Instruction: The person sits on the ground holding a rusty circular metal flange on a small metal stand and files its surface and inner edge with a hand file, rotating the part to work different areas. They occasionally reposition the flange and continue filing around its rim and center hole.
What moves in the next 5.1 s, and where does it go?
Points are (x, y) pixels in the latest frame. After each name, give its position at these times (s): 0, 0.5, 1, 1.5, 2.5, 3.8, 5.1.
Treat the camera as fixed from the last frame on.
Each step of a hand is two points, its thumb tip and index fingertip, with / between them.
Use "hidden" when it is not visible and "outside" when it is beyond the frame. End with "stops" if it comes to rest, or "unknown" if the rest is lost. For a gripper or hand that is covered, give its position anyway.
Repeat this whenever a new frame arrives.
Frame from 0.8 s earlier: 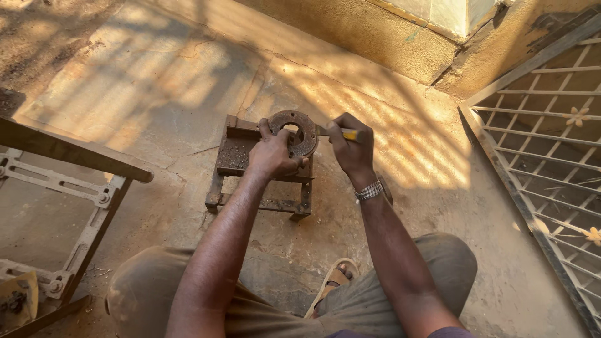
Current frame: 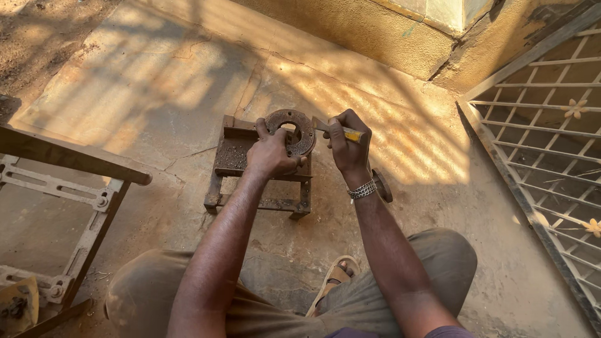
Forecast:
yellow-handled metal file: (340, 131) (335, 129) (326, 131) (328, 127) (325, 129) (333, 128) (341, 131)
right hand: (332, 115)/(330, 126) (327, 115)/(327, 124) (316, 117)/(318, 125) (320, 115)/(322, 125) (316, 121)/(321, 129) (325, 122)/(330, 128) (336, 120)/(336, 126)

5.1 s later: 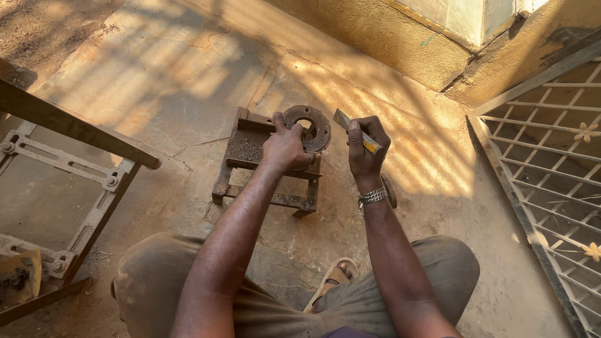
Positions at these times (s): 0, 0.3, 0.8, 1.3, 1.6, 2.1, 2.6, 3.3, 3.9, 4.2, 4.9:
yellow-handled metal file: (357, 132) (353, 133) (357, 137) (358, 138) (349, 139) (345, 136) (345, 133) (352, 132) (343, 129) (354, 125) (347, 129)
right hand: (353, 121)/(352, 127) (350, 120)/(348, 127) (355, 127)/(352, 130) (357, 127)/(353, 129) (344, 129)/(343, 136) (339, 127)/(339, 135) (337, 124)/(337, 134) (344, 116)/(341, 122) (334, 123)/(336, 131) (346, 113)/(346, 124) (339, 123)/(341, 131)

